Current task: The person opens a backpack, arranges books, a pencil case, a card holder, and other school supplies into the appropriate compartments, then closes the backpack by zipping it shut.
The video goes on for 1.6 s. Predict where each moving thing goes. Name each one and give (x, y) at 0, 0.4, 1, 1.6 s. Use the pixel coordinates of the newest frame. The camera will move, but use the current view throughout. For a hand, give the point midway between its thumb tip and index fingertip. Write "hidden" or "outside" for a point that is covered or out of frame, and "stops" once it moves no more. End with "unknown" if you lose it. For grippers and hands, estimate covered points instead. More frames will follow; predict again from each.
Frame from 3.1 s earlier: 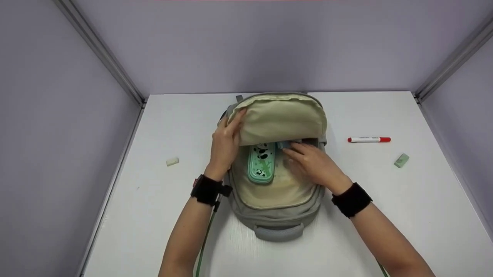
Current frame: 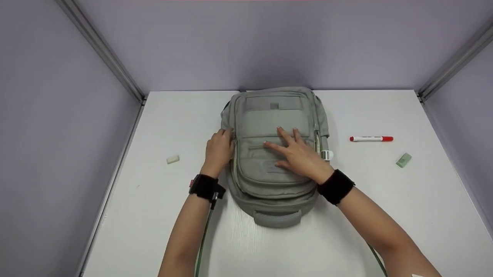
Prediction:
left hand: (232, 134) (231, 138) (229, 142) (228, 161)

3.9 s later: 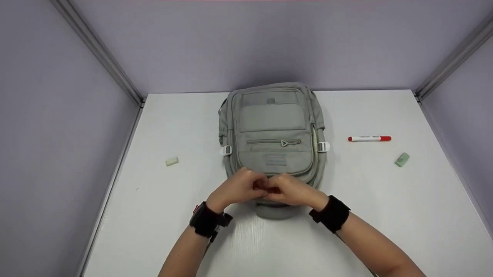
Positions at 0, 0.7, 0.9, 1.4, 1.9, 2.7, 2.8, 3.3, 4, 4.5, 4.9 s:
right hand: (264, 197) (266, 200) (269, 203) (290, 195) (313, 177) (315, 180) (318, 176) (324, 155) (320, 128) (318, 122) (313, 116)

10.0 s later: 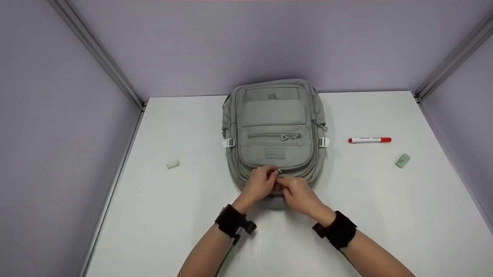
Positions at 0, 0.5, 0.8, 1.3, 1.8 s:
left hand: (277, 171) (278, 173) (278, 174) (274, 173) (266, 175)
right hand: (277, 183) (286, 165) (281, 166) (287, 169) (291, 170)

